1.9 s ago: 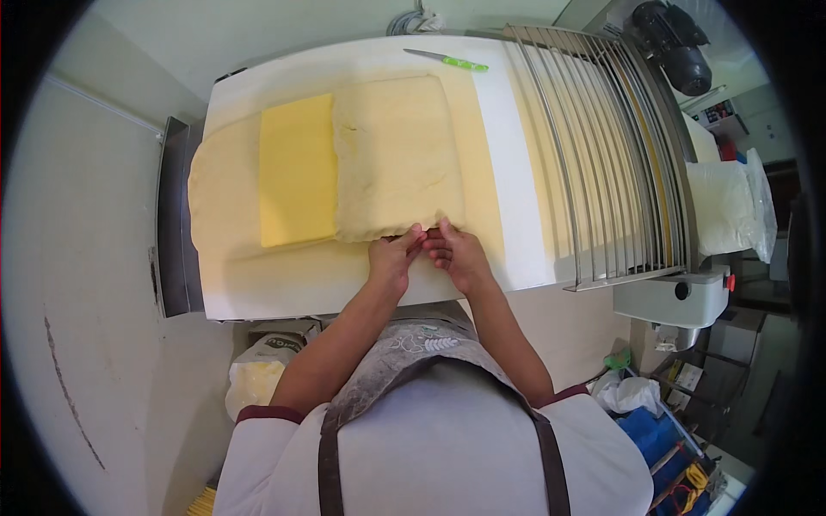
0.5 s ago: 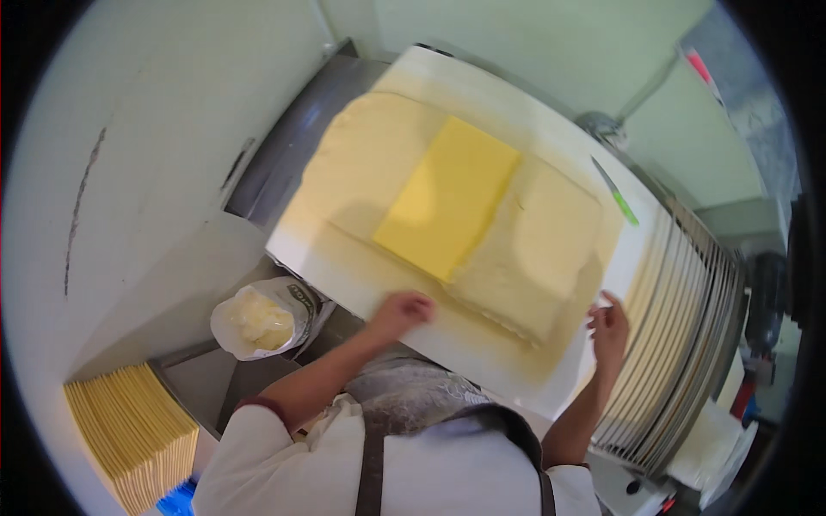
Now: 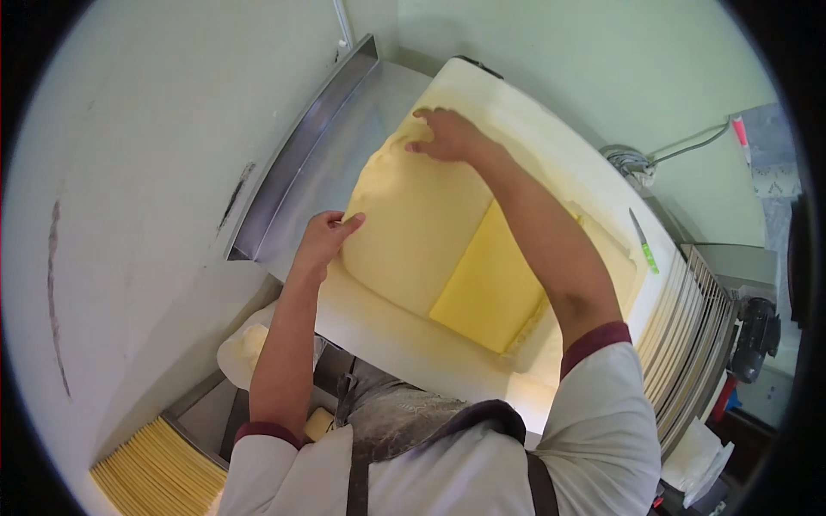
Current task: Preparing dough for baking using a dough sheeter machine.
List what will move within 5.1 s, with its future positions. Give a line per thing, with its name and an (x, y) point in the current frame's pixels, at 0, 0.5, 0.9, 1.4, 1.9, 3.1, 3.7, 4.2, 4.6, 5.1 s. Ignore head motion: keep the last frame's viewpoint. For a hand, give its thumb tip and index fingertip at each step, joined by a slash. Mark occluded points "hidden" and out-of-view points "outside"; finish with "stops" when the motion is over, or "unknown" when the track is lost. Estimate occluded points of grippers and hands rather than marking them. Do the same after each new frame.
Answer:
pale pastry dough sheet: (445, 232) (444, 225) (550, 288) (554, 287) (545, 283) (537, 283) (533, 281) (548, 276) (563, 289) (565, 307)
left hand: (358, 218)/(343, 212) (374, 248)/(363, 231) (527, 349)/(532, 322) (554, 211)/(563, 203) (565, 208)/(558, 203) (527, 177)/(518, 176) (502, 164)/(496, 163) (525, 161)/(524, 159) (590, 216)/(577, 205) (578, 242)/(589, 214)
right hand: (416, 139)/(423, 109) (464, 124)/(455, 113) (605, 207)/(601, 194) (564, 223)/(573, 213) (574, 215)/(577, 206) (580, 323)/(605, 301) (564, 320)/(585, 297) (529, 288)/(568, 262) (522, 290)/(564, 268) (511, 321)/(546, 293)

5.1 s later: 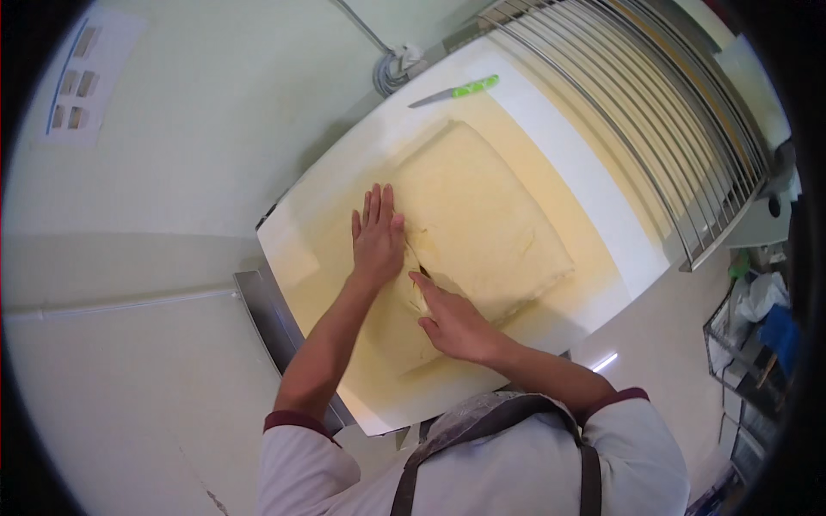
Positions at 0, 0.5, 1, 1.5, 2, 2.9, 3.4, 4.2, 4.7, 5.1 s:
pale pastry dough sheet: (452, 245) (464, 245) (456, 254) (436, 256) (428, 264) (428, 257) (427, 260) (418, 284) (416, 288) (418, 275)
left hand: (399, 202)/(382, 176) (421, 217)/(393, 187) (436, 241)/(413, 205) (428, 319)/(418, 286) (465, 327)/(489, 318) (460, 312)/(464, 312) (451, 322)/(457, 320) (426, 326)/(434, 325) (414, 338)/(423, 340) (404, 344)/(414, 345)
right hand: (425, 316)/(417, 270) (442, 342)/(425, 322) (449, 348)/(432, 328) (458, 337)/(451, 324) (468, 316)/(465, 308) (471, 310)/(479, 302) (463, 313)/(467, 308) (443, 318)/(440, 318) (438, 313)/(435, 316) (440, 324)/(446, 325)

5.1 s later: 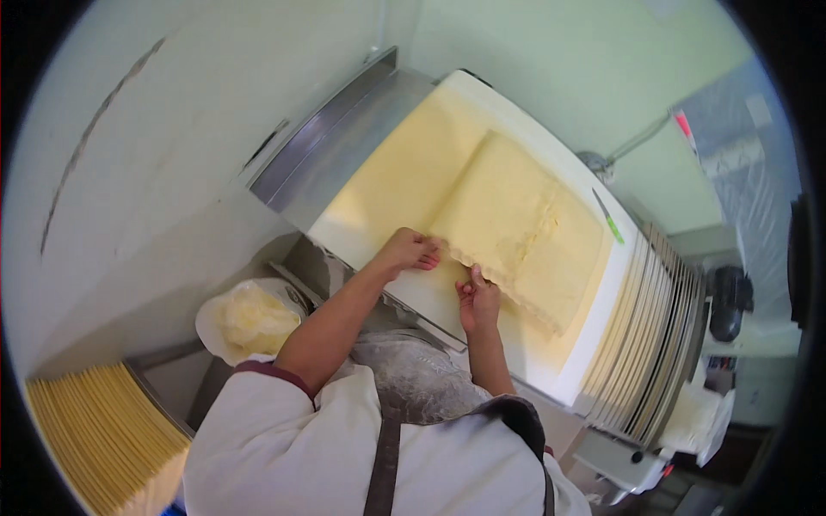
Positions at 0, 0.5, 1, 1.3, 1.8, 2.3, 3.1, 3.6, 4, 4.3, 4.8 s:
left hand: (439, 237)/(438, 247) (442, 247)/(440, 256) (463, 273)/(457, 264) (499, 287)/(510, 253) (438, 230)/(446, 209) (391, 224)/(389, 195) unknown
right hand: (479, 261)/(475, 267) (489, 280)/(479, 283) (503, 295)/(509, 297) (509, 279)/(519, 276) (520, 265)/(528, 264) (531, 241)/(535, 246) (537, 210)/(544, 216) (551, 196)/(554, 203) (557, 191)/(559, 195) (556, 187)/(558, 191) (601, 230)/(602, 222)

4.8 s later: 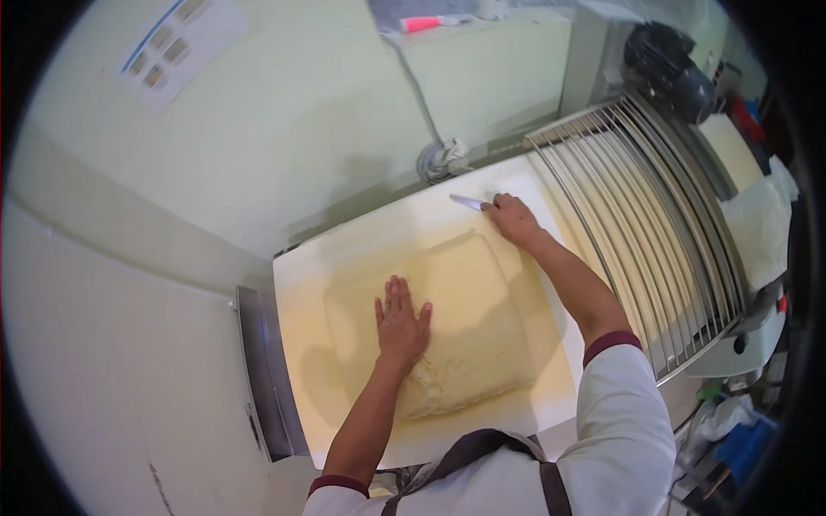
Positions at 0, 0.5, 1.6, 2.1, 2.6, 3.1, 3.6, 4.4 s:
green-handled knife: (480, 205) (491, 241) (556, 409) (318, 350) (332, 327) (348, 401) (462, 436) hidden
left hand: (427, 304)/(399, 278) (488, 278)/(472, 248) (478, 359)/(482, 351) (318, 322)/(322, 315) (333, 302)/(334, 292) (348, 376)/(347, 365) (447, 418)/(451, 411) (323, 345)/(316, 350)
right hand: (492, 213)/(485, 205) (493, 252)/(490, 240) (553, 417)/(558, 392) (453, 412)/(458, 386) (455, 410)/(465, 385) (456, 422)/(458, 396) (491, 424)/(480, 414) (633, 344)/(635, 339)

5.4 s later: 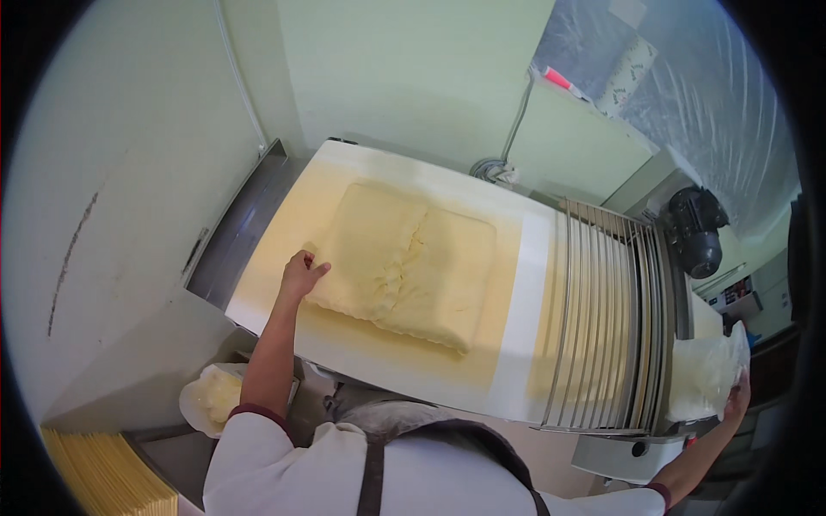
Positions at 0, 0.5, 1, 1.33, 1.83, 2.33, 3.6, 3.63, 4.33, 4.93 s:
pale pastry dough sheet: (403, 264) (403, 264) (403, 264) (403, 264) (408, 280) (410, 277) (457, 293) (459, 292) stops
left hand: (329, 265)/(316, 259) (334, 284)/(320, 264) (341, 286)/(335, 259) (374, 223)/(366, 196) (341, 237)/(331, 217) (371, 200)/(367, 201) (440, 204)/(428, 201) (440, 206)/(426, 198) (417, 207)/(421, 202) (434, 218)/(423, 197)
right hand: (751, 372)/(745, 364) (519, 351)/(514, 342) (451, 335)/(452, 324) (621, 416)/(616, 406) (552, 304)/(557, 297) (485, 239)/(488, 247) (521, 232)/(531, 231) (523, 231)/(532, 228) (422, 194)/(441, 170) (455, 202)/(478, 179)

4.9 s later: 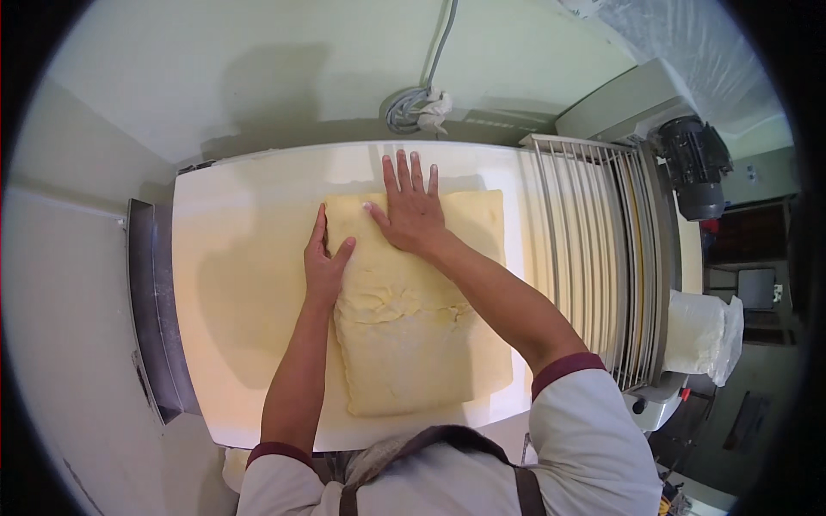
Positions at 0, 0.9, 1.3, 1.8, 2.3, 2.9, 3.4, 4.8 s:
left hand: (352, 237)/(324, 204) (334, 252)/(309, 225) (366, 366)/(354, 356) (386, 383)/(373, 363) (387, 382)/(375, 360) (374, 393)/(369, 380) (420, 311)/(415, 266) (509, 306)/(508, 263)
right hand: (373, 199)/(396, 150) (457, 200)/(487, 165) (489, 346)/(515, 321) (455, 352)/(480, 312) (414, 352)/(446, 312) (352, 361)/(369, 317) (347, 297)/(365, 242) (459, 285)/(471, 239)

